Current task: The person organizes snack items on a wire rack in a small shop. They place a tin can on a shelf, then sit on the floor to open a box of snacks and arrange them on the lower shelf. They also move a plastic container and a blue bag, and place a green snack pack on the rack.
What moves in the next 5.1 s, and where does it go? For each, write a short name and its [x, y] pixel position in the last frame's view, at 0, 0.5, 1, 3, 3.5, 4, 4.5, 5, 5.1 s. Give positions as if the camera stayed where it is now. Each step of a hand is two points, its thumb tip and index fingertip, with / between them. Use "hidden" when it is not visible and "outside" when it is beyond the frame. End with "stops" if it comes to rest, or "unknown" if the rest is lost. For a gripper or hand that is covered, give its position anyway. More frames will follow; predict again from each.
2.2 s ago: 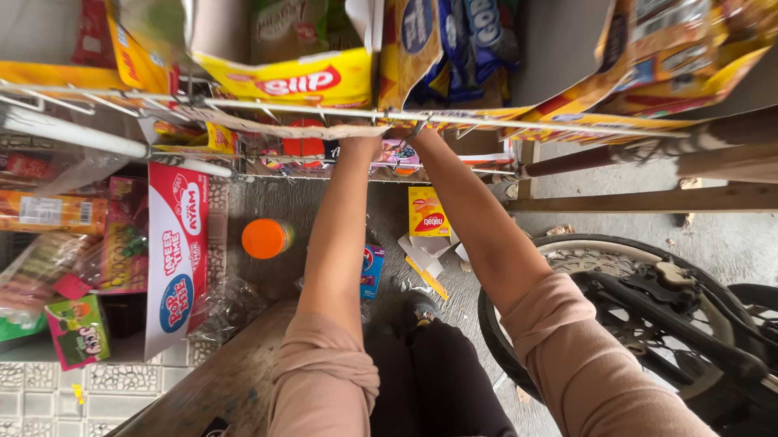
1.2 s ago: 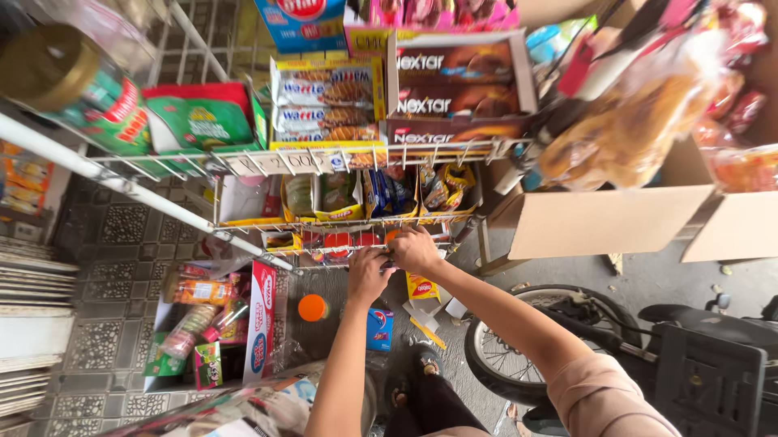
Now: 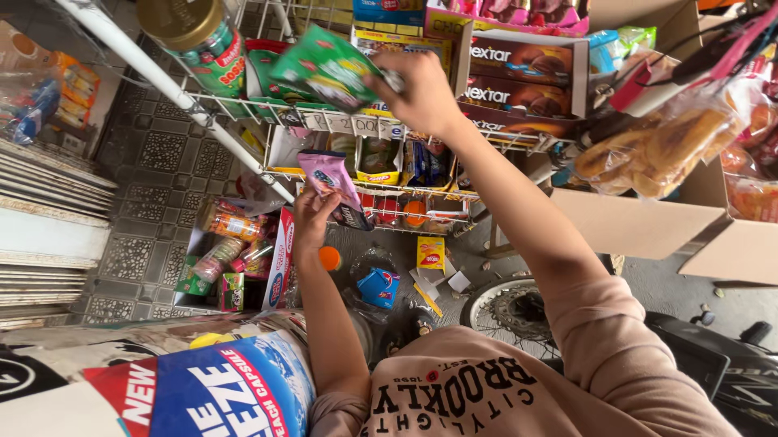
green seaweed snack pack: [326, 70] [267, 82] [266, 82] [295, 71] stops
pink and navy Arden cookie pack: [334, 188] [331, 187] [330, 182] hidden hidden [539, 55] [538, 54] [526, 46] [533, 45]
left hand: [337, 196]/[337, 189] [337, 198]/[332, 183] [334, 193]/[331, 183] [391, 158]/[385, 149] [428, 170]/[422, 159] [505, 147]/[500, 130] [586, 74]/[607, 71] [582, 61]/[587, 66] [584, 61]/[610, 55]
right hand: [368, 80]/[375, 81] [301, 77]/[292, 65] [285, 88]/[287, 70] unknown

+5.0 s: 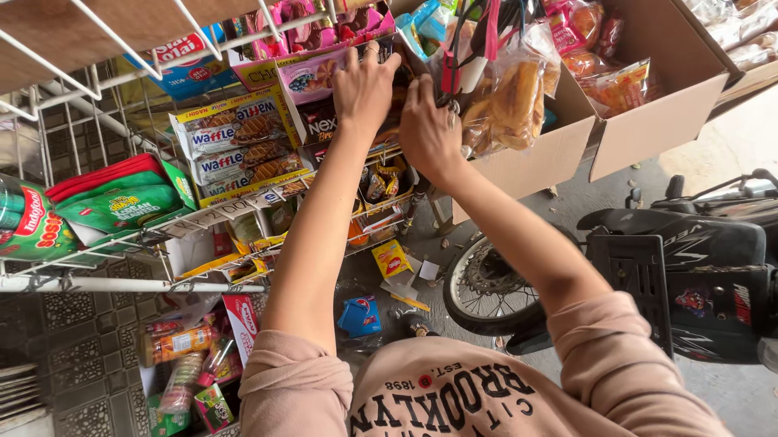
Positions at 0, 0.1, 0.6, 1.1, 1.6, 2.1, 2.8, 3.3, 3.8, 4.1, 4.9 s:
small white wiping cloth: hidden hidden hidden [412, 260] [426, 325] [379, 333] [321, 313] [301, 297] [324, 306] [328, 306] [317, 333]
red and white Pop Mie cardboard box: [198, 364] [198, 364] [198, 364] [198, 364] [198, 364] [198, 364] [198, 364] [198, 364] [198, 364] [198, 364] [245, 412]
left hand: [381, 64]/[390, 65] [380, 65]/[399, 49] [378, 117]/[377, 105] [410, 268]/[403, 252] [429, 332]/[417, 320] [383, 332]/[368, 325] [327, 314]/[310, 318] [300, 299]/[289, 304] [282, 307]/[264, 319] [246, 326]/[233, 334] [270, 366]/[266, 366]
right hand: [415, 121]/[423, 81] [406, 127]/[422, 80] [408, 164]/[389, 125] [427, 277]/[417, 255] [429, 334]/[423, 317] [377, 338]/[369, 327] [329, 312]/[322, 306] [302, 301]/[300, 296] [321, 308]/[313, 306] [322, 310]/[314, 308] [314, 339]/[305, 339]

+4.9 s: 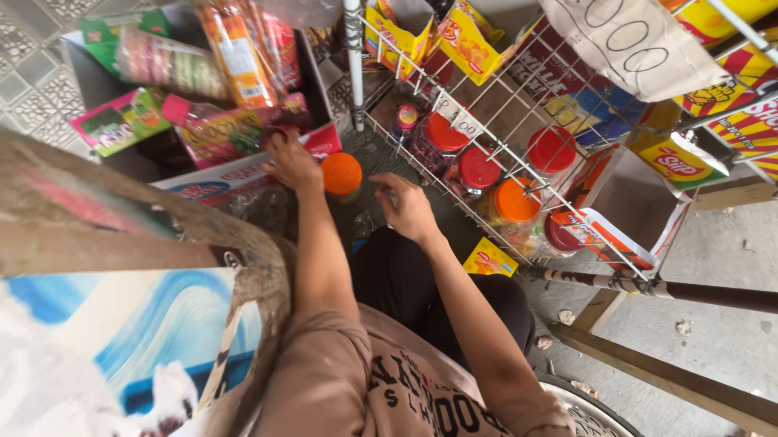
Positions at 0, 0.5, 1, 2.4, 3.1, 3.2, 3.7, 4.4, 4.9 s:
gold-lidded jar of orange snack sticks: [239, 51] [240, 56] [241, 50] [547, 206] [522, 207] [521, 200] [522, 217] [540, 174] [525, 217]
small white wiping cloth: [391, 197] [390, 217] [449, 222] [543, 165] [622, 171] [575, 216] [605, 166] [581, 181] [608, 142]
red and white Pop Mie cardboard box: [201, 109] [336, 121] stops
left hand: [295, 138]/[294, 132] [297, 70]/[227, 83] [282, 69]/[210, 68] [544, 224]/[523, 170] [528, 232]/[528, 188] [515, 219]/[521, 180] [502, 196]/[535, 193] [537, 192]/[491, 138] [512, 220]/[547, 198]
right hand: [379, 195]/[374, 177] [378, 214]/[371, 194] [439, 217]/[438, 198] [551, 237]/[542, 192] [593, 232]/[605, 196] [565, 265]/[563, 232] [591, 224]/[610, 184] [570, 209]/[568, 181] [604, 180]/[608, 145]

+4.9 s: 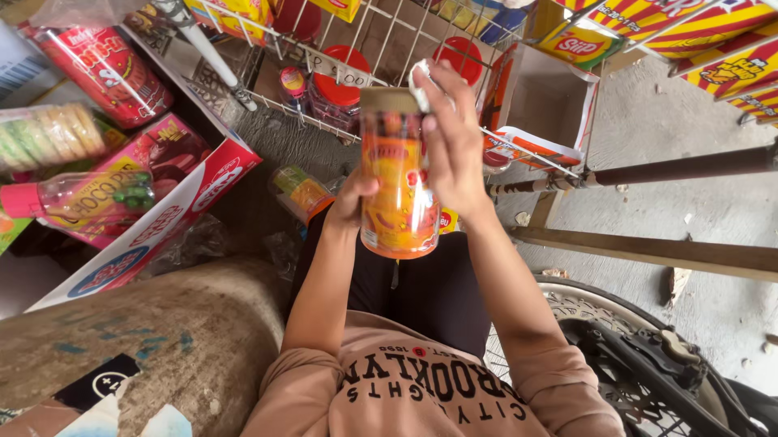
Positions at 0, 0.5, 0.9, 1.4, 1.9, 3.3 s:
gold-lidded jar of orange snack sticks: [399, 174] [403, 143] [409, 155] [405, 144] [393, 168] [369, 188]
red-labelled snack jar: [103, 70] [103, 70] [103, 70] [103, 70] [103, 70] [53, 70]
small white wiping cloth: [421, 83] [373, 154] [399, 100] [470, 154] [422, 194] [405, 203]
left hand: [377, 187]/[409, 148] [410, 194]/[361, 114] [409, 198]/[372, 124] [407, 195]/[363, 114] [397, 170]/[357, 108] [96, 69]/[24, 101]
right hand: [432, 123]/[422, 85] [410, 183]/[379, 157] [415, 142]/[397, 99] [477, 162]/[474, 140] [400, 200]/[404, 146] [386, 212]/[384, 170]

